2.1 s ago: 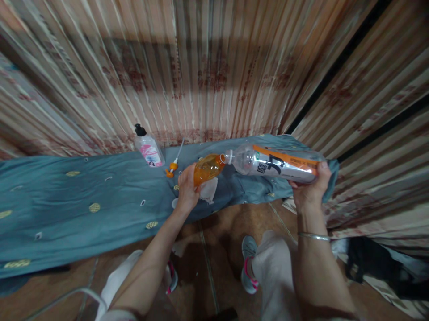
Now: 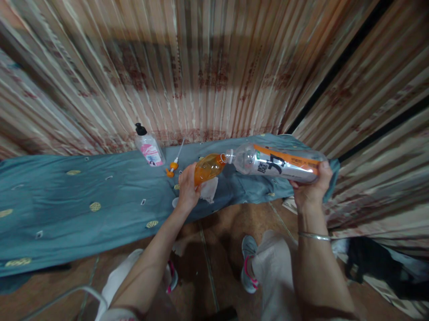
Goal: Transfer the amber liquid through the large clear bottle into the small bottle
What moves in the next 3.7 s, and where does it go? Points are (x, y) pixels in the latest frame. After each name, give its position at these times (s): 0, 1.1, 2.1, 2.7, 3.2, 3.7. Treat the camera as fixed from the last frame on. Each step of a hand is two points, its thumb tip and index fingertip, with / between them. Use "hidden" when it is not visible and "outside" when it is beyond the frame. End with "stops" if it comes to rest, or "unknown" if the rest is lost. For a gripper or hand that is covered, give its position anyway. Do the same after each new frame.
small amber bottle: (208, 168) (208, 168) (204, 168) (195, 164) (186, 160) (182, 159)
large clear bottle with silver and orange label: (276, 163) (276, 163) (266, 164) (246, 162) (228, 162) (217, 164)
left hand: (201, 182)/(196, 164) (202, 182)/(196, 164) (202, 180)/(192, 163) (196, 179)/(183, 161) (193, 175)/(179, 159) (193, 172)/(177, 157)
right hand: (325, 161)/(308, 161) (325, 161)/(309, 161) (309, 163)/(292, 162) (275, 166)/(264, 165) (251, 171)/(245, 167) (237, 177)/(230, 171)

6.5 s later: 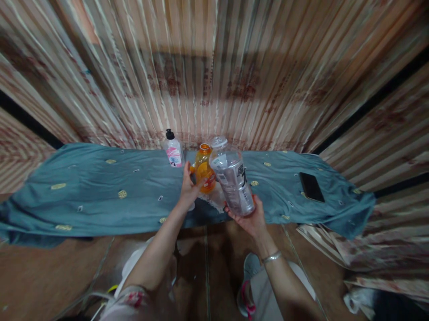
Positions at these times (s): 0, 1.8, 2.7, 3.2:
large clear bottle with silver and orange label: (231, 177) (151, 174) stops
left hand: (207, 177)/(190, 160) (166, 185)/(144, 169) (214, 177)/(199, 162) (214, 184)/(202, 169)
right hand: (251, 193)/(232, 193) (229, 222)/(219, 217) (215, 193)/(220, 188) unknown

